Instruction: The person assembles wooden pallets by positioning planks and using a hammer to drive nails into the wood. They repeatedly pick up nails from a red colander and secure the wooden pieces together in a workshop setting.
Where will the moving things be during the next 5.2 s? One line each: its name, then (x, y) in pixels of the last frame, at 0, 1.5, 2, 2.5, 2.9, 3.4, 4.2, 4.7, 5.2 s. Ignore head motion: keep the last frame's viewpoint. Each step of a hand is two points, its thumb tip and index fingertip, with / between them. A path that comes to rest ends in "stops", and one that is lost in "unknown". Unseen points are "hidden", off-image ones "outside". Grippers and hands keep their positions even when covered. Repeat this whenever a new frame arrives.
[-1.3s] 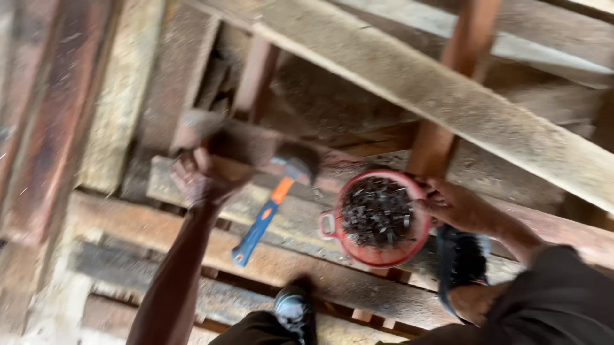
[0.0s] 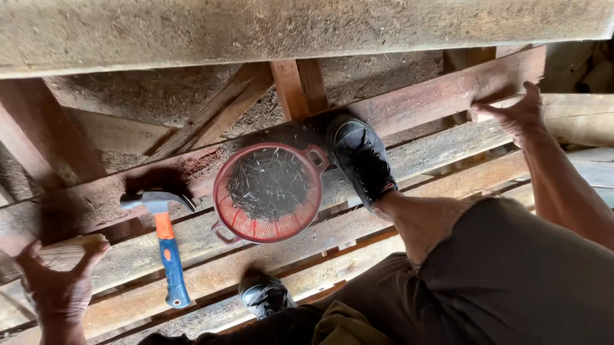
small wooden spacer block: (69, 253) hidden hidden (81, 251) (41, 280) outside outside stops
small wooden spacer block: (499, 105) (491, 100) (592, 71) (522, 194) (411, 125) outside outside outside outside
right hand: (525, 77)/(509, 106) (464, 117)/(517, 89) (606, 76)/outside (517, 189)/(571, 102) (423, 120)/(459, 36) outside outside outside outside

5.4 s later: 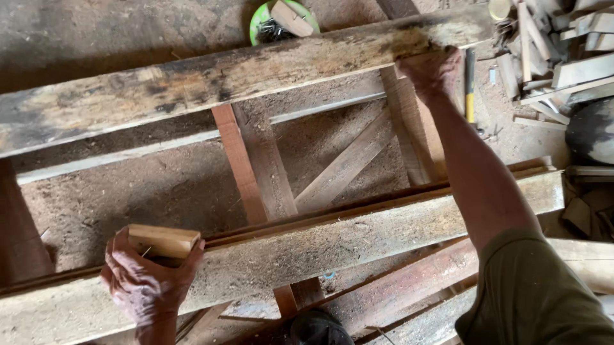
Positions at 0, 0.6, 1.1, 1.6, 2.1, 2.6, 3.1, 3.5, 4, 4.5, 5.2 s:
small wooden spacer block: (163, 240) (45, 235) outside outside outside stops
pale grey-beige wooden plank: (288, 253) (288, 253) (288, 253) (288, 253) (288, 253) (261, 261) (268, 259) (267, 280) (237, 185) (214, 185) (232, 160)
orange-brown wooden plank: outside outside outside outside outside outside outside outside (255, 265) stops
left hand: (197, 244)/(125, 236) (94, 225)/outside outside outside (127, 288)/(64, 228) (149, 307)/(148, 255) (157, 328)/(144, 263) outside/(129, 303) (117, 273)/(76, 207) (169, 234)/(103, 220) (119, 213)/(117, 226)
right hand: (391, 69)/(434, 45) (298, 193)/(316, 154) (231, 269)/(238, 216) (227, 270)/(242, 214) (232, 272)/(236, 216) (390, 257)/(362, 209) (386, 251)/(354, 202) (381, 268)/(357, 217) (328, 198)/(298, 138) (340, 154)/(341, 147) (352, 132)/(348, 130)

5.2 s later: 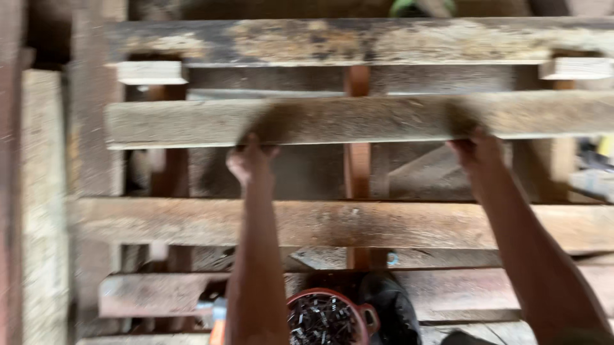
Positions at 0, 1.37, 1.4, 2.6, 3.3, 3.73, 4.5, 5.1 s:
pale grey-beige wooden plank: (360, 118) (362, 105) stops
claw hammer with blue and orange handle: (217, 326) (217, 326) (217, 326) (217, 326) outside (333, 175) (358, 135) (405, 87)
small bunch of nails: hidden hidden hidden (305, 341) (347, 200) (390, 91) (378, 90) (373, 94)
left hand: (259, 137)/(251, 149) outside/(200, 344) outside outside (228, 333)/(220, 328) (335, 180)/(327, 187) (333, 184)/(334, 188) (369, 138)/(351, 137)
right hand: (472, 125)/(467, 123) (325, 309)/(322, 303) (326, 308)/(321, 302) outside (355, 185)/(349, 198) (383, 87)/(389, 76) (368, 88)/(369, 91) (364, 89)/(367, 97)

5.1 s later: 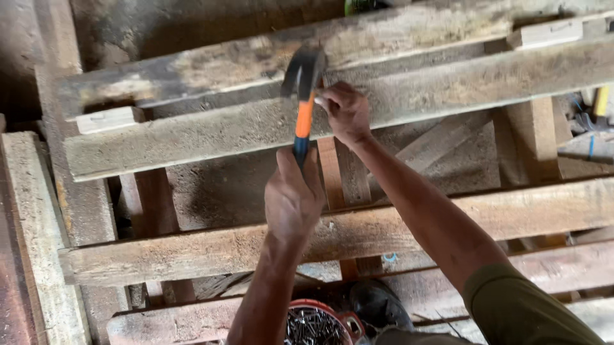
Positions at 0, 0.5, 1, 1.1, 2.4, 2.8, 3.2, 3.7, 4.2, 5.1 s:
claw hammer with blue and orange handle: (303, 127) (302, 130) (295, 122) (288, 113) (297, 118) (288, 114) (269, 135) (289, 135) (300, 147) (298, 132)
small bunch of nails: (326, 99) (336, 89) (344, 84) (344, 84) (382, 81) (343, 96) (329, 113) (328, 119) (328, 121) (353, 99)
left hand: (313, 157)/(298, 157) (311, 154)/(299, 156) (302, 155)/(283, 155) (292, 149)/(275, 151) (304, 151)/(286, 150) (293, 155)/(282, 167) (280, 172)/(281, 180) (294, 186)/(288, 182) (298, 191)/(293, 188) (290, 176)/(278, 174)
right hand: (316, 96)/(320, 103) (333, 95)/(328, 87) (348, 88)/(350, 86) (348, 86)/(350, 85) (387, 88)/(392, 75) (329, 109)/(339, 107) (322, 120)/(326, 120) (318, 121)/(321, 120) (320, 121)/(321, 122) (344, 104)/(340, 96)

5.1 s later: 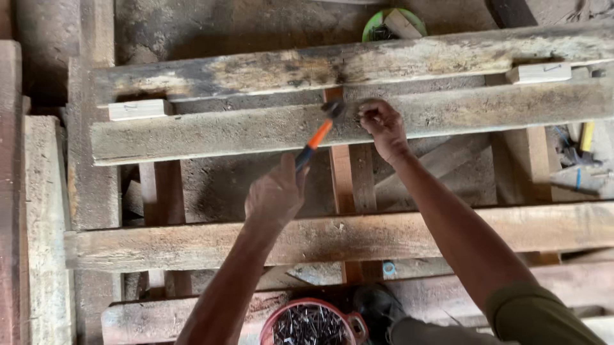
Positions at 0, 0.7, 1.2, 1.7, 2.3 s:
claw hammer with blue and orange handle: (318, 138) (308, 141) (320, 141) (315, 147) (167, 317)
small bunch of nails: (368, 114) (366, 118) (373, 118) (372, 117) (347, 149)
left hand: (308, 177)/(296, 175) (296, 174)/(287, 169) (308, 170)/(290, 158) (293, 177)/(284, 174) outside
right hand: (360, 118)/(357, 110) (360, 121)/(358, 110) (359, 118)/(360, 107) (360, 119)/(361, 106) (340, 156)/(345, 146)

